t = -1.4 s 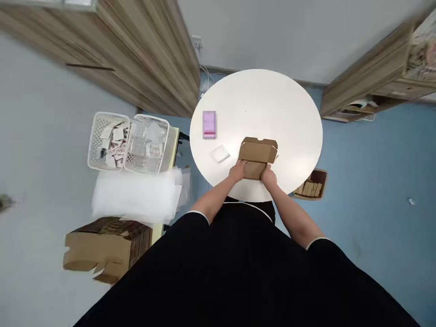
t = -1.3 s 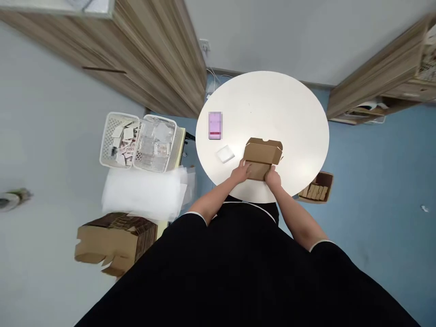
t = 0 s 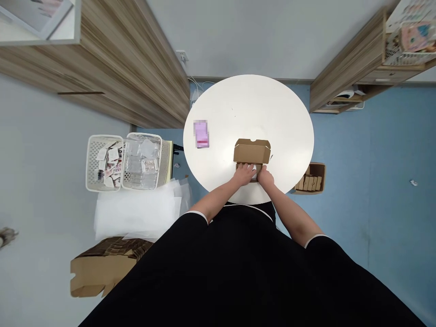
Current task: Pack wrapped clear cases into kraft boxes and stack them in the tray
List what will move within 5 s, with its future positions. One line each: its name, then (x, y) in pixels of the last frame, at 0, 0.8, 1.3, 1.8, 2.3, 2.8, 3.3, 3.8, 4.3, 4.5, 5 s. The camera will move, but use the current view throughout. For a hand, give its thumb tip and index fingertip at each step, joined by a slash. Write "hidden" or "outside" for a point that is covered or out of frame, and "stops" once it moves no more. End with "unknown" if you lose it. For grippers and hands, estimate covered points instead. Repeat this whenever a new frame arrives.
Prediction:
kraft mailer box: (251, 161) (251, 163) (252, 164) (251, 173) (252, 177) (251, 181) (250, 181) (250, 180) (248, 178) (252, 179) (303, 181)
left hand: (250, 178)/(254, 173) (244, 170)/(244, 163) (238, 160)/(241, 155) (235, 173)/(241, 163) (239, 182)/(236, 174) (241, 188)/(241, 190) (237, 187)/(237, 183) (238, 190)/(245, 170) (240, 186)/(247, 170) (245, 187)/(250, 169) (287, 188)/(299, 170)
right hand: (261, 174)/(261, 171) (260, 172)/(262, 172) (271, 163)/(269, 158) (274, 164)/(264, 167) (265, 183)/(266, 178) (262, 190)/(259, 190) (259, 192)/(258, 185) (257, 191)/(258, 170) (258, 189)/(255, 169) (253, 187)/(264, 169) (307, 183)/(314, 175)

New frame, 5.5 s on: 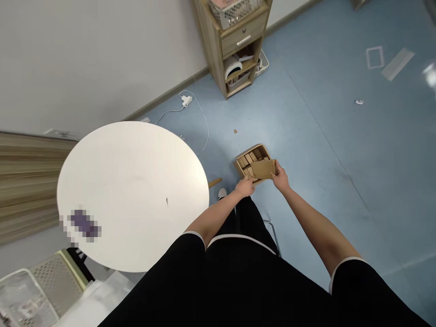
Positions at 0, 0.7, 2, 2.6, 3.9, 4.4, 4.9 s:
kraft mailer box: (263, 169) (258, 152) hidden hidden hidden hidden hidden
left hand: (255, 188)/(254, 175) (253, 160)/(256, 158) (241, 199)/(240, 187) outside outside outside (44, 313)/(39, 309)

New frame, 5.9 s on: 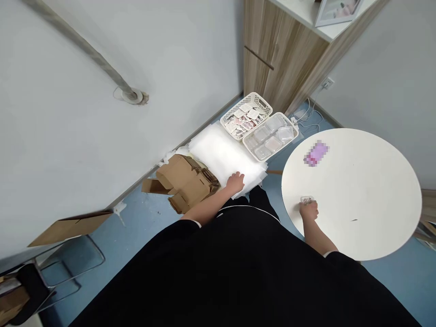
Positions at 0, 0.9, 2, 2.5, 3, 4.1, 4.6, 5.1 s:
small clear plastic case: hidden (309, 206) (311, 201) (349, 211) (335, 216) (334, 220) hidden hidden
white foam wrap sheet: (228, 160) (242, 176) (339, 205) (339, 205) (331, 203) (337, 205) (341, 205) (344, 202)
left hand: (243, 184)/(244, 177) (236, 171)/(237, 170) (305, 207)/(307, 195) (336, 214)/(344, 207) (324, 216)/(331, 215) (330, 213)/(331, 214) (331, 223)/(332, 218) (335, 225)/(337, 220)

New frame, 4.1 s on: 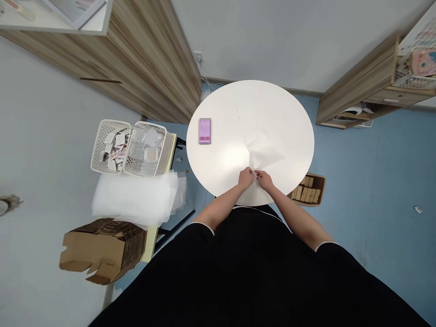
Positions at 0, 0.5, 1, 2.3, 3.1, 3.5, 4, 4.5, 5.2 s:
white foam wrap sheet: (260, 159) (262, 156) (262, 153) (260, 154) (259, 149) (265, 152) (264, 155) (266, 155) (269, 150)
left hand: (251, 173)/(252, 174) (258, 181)/(258, 175) (261, 180)/(262, 174) (256, 184)/(261, 176) (253, 172)/(259, 171) (257, 164)/(263, 162) (257, 149)/(255, 143) (265, 153)/(267, 155) (268, 149)/(273, 144)
right hand: (260, 177)/(253, 172) (276, 157)/(273, 158) (276, 137)/(277, 136) (260, 176)/(252, 170) (257, 161)/(252, 161) (262, 174)/(261, 166) (257, 171)/(258, 166) (256, 172)/(259, 159) (268, 157)/(264, 155)

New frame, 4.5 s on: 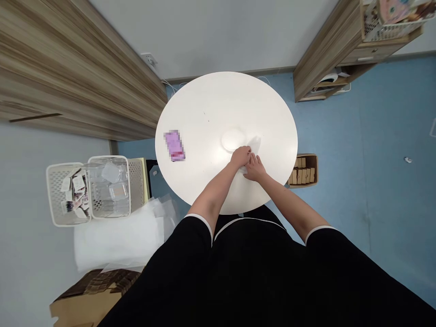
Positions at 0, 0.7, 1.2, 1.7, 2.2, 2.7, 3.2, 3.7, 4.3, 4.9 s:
white foam wrap sheet: (251, 154) (253, 148) (250, 152) (246, 178) (244, 166) stops
kraft mailer box: (80, 310) (80, 310) (80, 310) (80, 310) (80, 310) (80, 310) outside (98, 318) outside (198, 206)
left hand: (249, 154)/(251, 154) (250, 147)/(256, 140) (245, 154)/(249, 152) (244, 188)/(245, 177) (244, 168)/(240, 158) (204, 213)/(198, 205) outside outside outside (178, 226)/(173, 204)
right hand: (244, 175)/(244, 160) (252, 157)/(249, 155) (254, 154)/(252, 150) (249, 187)/(246, 176) (248, 160)/(248, 158) (192, 205)/(191, 201) (124, 292)/(125, 286) (111, 283)/(119, 273) (96, 311)/(104, 299) (225, 200)/(225, 183)

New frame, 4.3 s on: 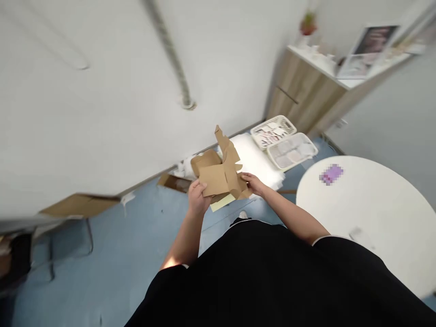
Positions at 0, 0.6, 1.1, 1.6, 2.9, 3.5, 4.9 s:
kraft mailer box: (222, 173) (344, 214) (340, 218) (341, 214) (346, 212) stops
left hand: (207, 183)/(210, 181) (318, 204)/(319, 191) (321, 208)/(317, 198) (316, 217)/(318, 202) (323, 213)/(328, 208) (317, 212)/(331, 209) (313, 212)/(321, 209)
right hand: (242, 175)/(241, 175) (357, 234)/(358, 225) (345, 234)/(346, 230) (346, 230)/(345, 229) (339, 223)/(338, 223) (345, 223)/(343, 221) (338, 229)/(341, 221)

